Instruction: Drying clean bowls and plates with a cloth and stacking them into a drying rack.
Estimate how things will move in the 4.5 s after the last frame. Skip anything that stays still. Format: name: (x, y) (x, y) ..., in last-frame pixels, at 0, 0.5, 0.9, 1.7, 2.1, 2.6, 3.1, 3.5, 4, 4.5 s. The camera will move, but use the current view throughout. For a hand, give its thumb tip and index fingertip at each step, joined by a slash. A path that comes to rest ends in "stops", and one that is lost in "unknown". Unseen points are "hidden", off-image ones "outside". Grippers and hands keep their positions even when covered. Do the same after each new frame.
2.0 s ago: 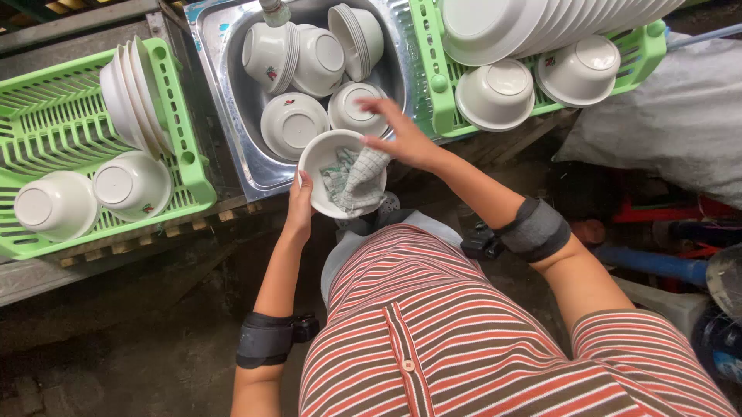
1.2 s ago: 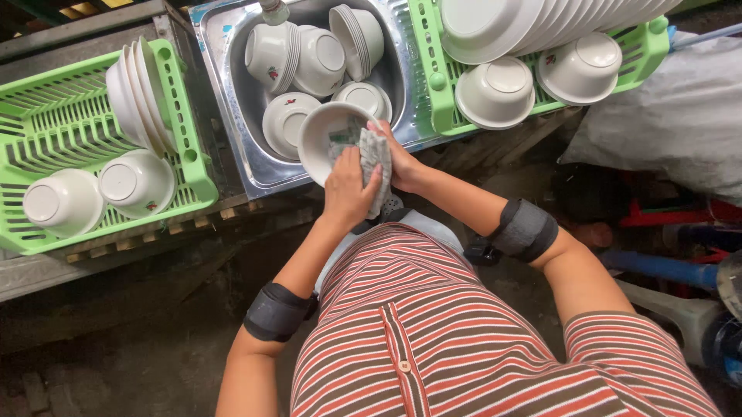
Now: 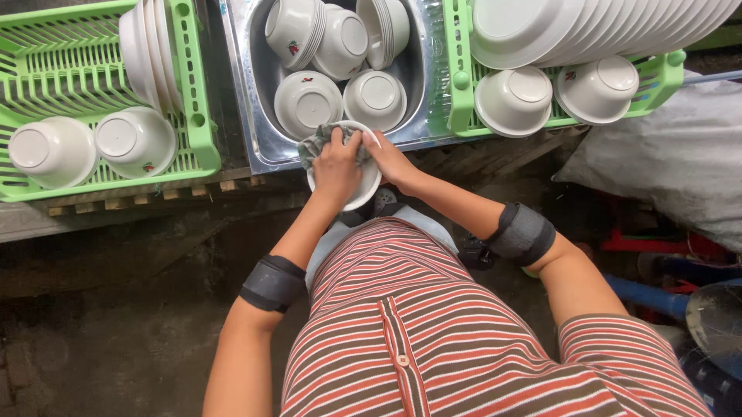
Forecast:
white bowl: (345, 166) (359, 181) (368, 170) (321, 128) (354, 158) (348, 127) (359, 137) (367, 144) (350, 146) (329, 162)
green and white checked cloth: (325, 146) (348, 115) (351, 138) (335, 177) (316, 179) (334, 159) (329, 120) (369, 132) (334, 140) (362, 147)
left hand: (353, 165)/(359, 134) (374, 173)/(359, 142) (352, 147)/(342, 118) (333, 166)/(341, 162) (320, 174)/(309, 152) (342, 165)/(347, 160) (325, 123)/(319, 108) (315, 129)/(292, 96) (304, 146)/(320, 133) (311, 163)/(300, 134)
right hand: (368, 134)/(360, 135) (374, 162)/(360, 139) (390, 146)/(369, 121) (358, 129)/(355, 101) (356, 135)/(345, 123) (371, 107)/(365, 101) (386, 114)/(385, 113) (388, 110)/(378, 107) (341, 168)/(339, 127) (371, 157)/(361, 127)

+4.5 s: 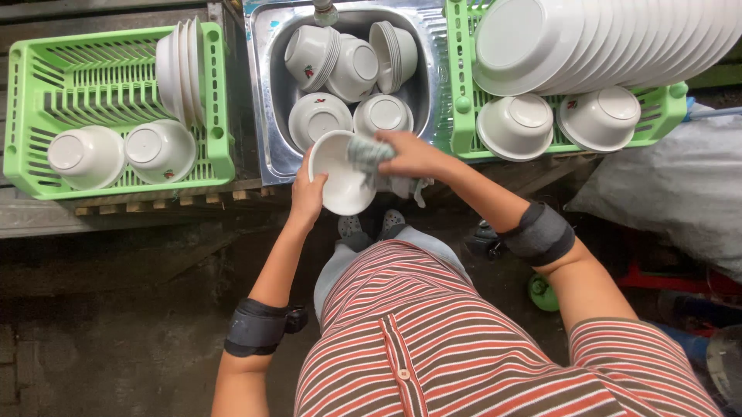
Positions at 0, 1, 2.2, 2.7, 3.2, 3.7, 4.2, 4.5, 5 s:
white bowl: (342, 173) (335, 158) (324, 128) (232, 216) (277, 217) (407, 234) (499, 275) (517, 230) (549, 114)
green and white checked cloth: (376, 159) (358, 144) (331, 184) (279, 125) stops
left hand: (324, 172)/(316, 144) (330, 179)/(332, 129) (303, 158)/(273, 123) (217, 242)/(190, 222) (251, 232)/(238, 205) (393, 216)/(396, 205) (497, 261)/(493, 244) (495, 215)/(488, 221) (553, 128)/(538, 78)
right hand: (383, 169)/(375, 141) (348, 144)/(346, 133) (331, 164)/(321, 164) (280, 147)/(288, 120) (311, 182)/(305, 141) (451, 244)/(450, 225) (556, 297)/(553, 273) (590, 249)/(576, 228) (612, 122)/(610, 102)

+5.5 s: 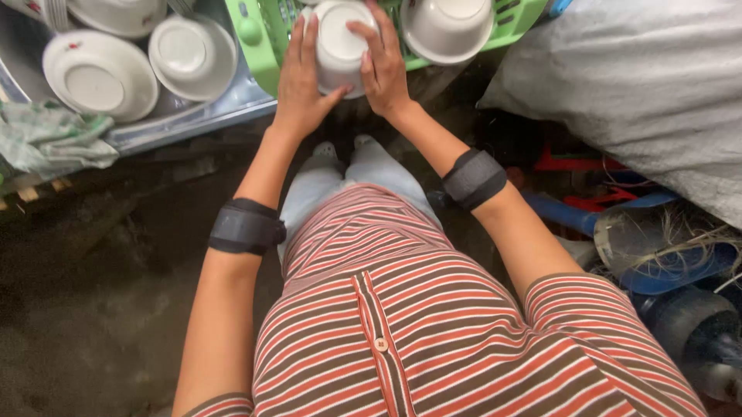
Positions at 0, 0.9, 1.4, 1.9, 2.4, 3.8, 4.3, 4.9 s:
white bowl: (344, 44) (340, 70) (378, 69) stops
green and white checked cloth: (52, 139) (52, 139) (52, 139) (52, 139) (67, 142) (125, 158) (202, 199) (137, 149)
white bowl with red flower print: (100, 78) (100, 78) (100, 78) (100, 78) (113, 88) (153, 177) (194, 176) (160, 178)
left hand: (349, 90)/(310, 18) (355, 100)/(299, 58) (293, 178)/(283, 145) (146, 148)/(121, 124) (134, 141)/(87, 121) (167, 169)/(165, 155) (215, 215)/(217, 194) (186, 155)/(181, 148)
right hand: (362, 53)/(354, 25) (363, 81)/(350, 46) (371, 76)/(368, 50) (182, 137)/(149, 82) (154, 116)/(90, 93) (164, 127)/(138, 158) (194, 126)/(185, 145) (178, 131)/(168, 139)

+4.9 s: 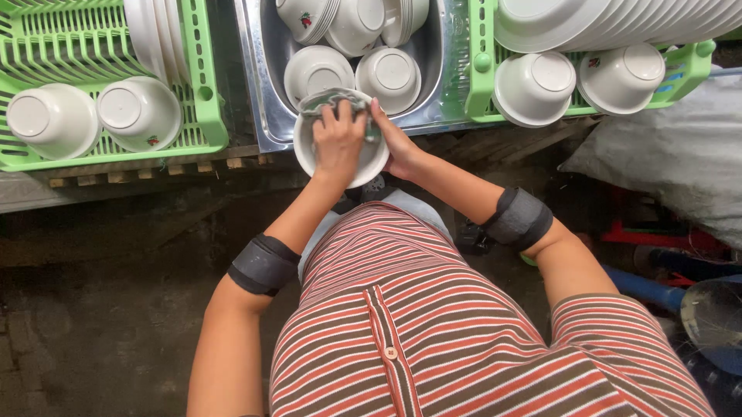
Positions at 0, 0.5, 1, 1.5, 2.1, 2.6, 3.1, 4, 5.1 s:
green and white checked cloth: (336, 110) (366, 134) (368, 127) (341, 136) (314, 153) (356, 158) (351, 172) (386, 117) (369, 172)
white bowl with red flower print: (341, 141) (346, 146) (362, 169) (366, 103) (360, 145) (340, 100) (363, 120) (376, 128) (382, 152)
left hand: (361, 126)/(363, 119) (366, 161)/(366, 135) (371, 166)/(364, 100) (348, 126)/(337, 115) (324, 153)/(313, 132) (351, 139)/(350, 136) (351, 155)/(351, 147) (334, 116)/(311, 94) (348, 129)/(349, 117)
right hand: (377, 100)/(350, 110) (377, 103)/(351, 119) (381, 150)/(361, 127) (404, 92)/(391, 64) (362, 119)/(358, 82) (372, 81)/(369, 69) (393, 102)/(390, 91) (408, 108)/(395, 98) (380, 181)/(359, 164)

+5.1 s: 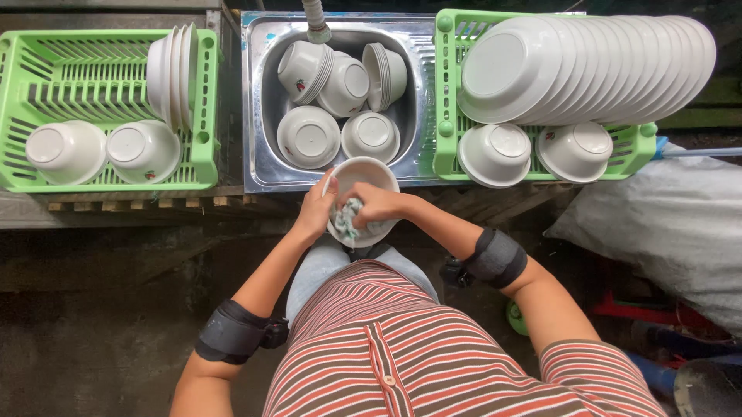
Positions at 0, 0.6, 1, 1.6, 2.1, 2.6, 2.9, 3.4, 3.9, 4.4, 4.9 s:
green and white checked cloth: (349, 218) (335, 225) (358, 167) (357, 156) (394, 145) (389, 162) (324, 144) (312, 147) (308, 154) (336, 175) (355, 171)
white bowl with red flower print: (362, 200) (352, 214) (330, 192) (331, 190) (351, 147) (309, 169) (321, 169) (314, 176) (318, 188) (322, 179) (327, 166)
left hand: (333, 177)/(337, 167) (320, 179)/(340, 192) (310, 202)/(314, 161) (303, 186)/(316, 161) (304, 176)/(312, 168) (282, 150)/(297, 144) (297, 149)/(319, 148) (291, 152)/(311, 158) (296, 155)/(315, 164) (293, 150)/(313, 153) (288, 157)/(311, 148)
right hand: (360, 226)/(342, 209) (347, 230)/(326, 218) (365, 179)/(360, 154) (349, 176)/(348, 147) (381, 158)/(396, 135) (381, 161)/(380, 150) (320, 155)/(316, 127) (313, 159)/(302, 132) (314, 163)/(306, 128) (309, 205)/(297, 168) (335, 198)/(343, 174)

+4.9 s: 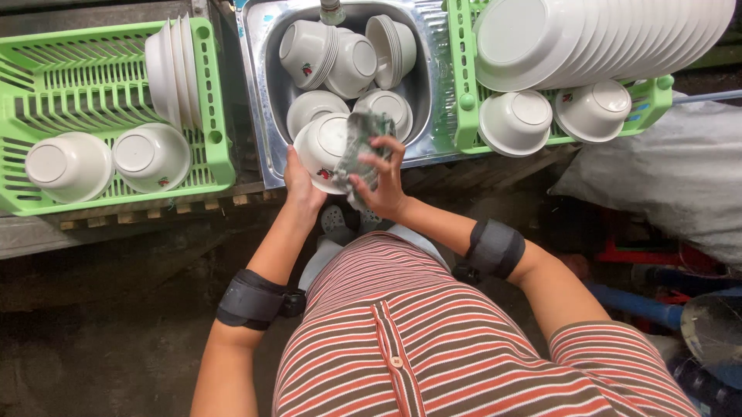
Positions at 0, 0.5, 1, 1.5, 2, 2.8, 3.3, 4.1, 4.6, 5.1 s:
green and white checked cloth: (366, 153) (340, 125) (380, 144) (331, 178) (315, 168) (333, 194) (386, 153) (450, 123) (434, 139) (406, 156)
white bowl with red flower print: (329, 152) (338, 165) (341, 154) (327, 156) (325, 165) (350, 189) (377, 174) (372, 177) (370, 203) (343, 227)
left hand: (289, 147)/(311, 136) (297, 138)/(319, 147) (292, 141)/(321, 144) (290, 153)/(314, 149) (287, 169)/(290, 154) (303, 166)/(332, 173) (355, 154)/(352, 141) (350, 159)/(348, 148) (354, 186)/(344, 177) (327, 215)/(317, 198)
right hand: (347, 184)/(355, 157) (316, 165)/(309, 116) (371, 109)/(342, 111) (337, 209)/(328, 179) (315, 175)/(313, 136) (339, 200)/(322, 185) (380, 180)/(371, 167) (433, 160)/(441, 124) (404, 183)/(427, 138) (396, 202)/(400, 159)

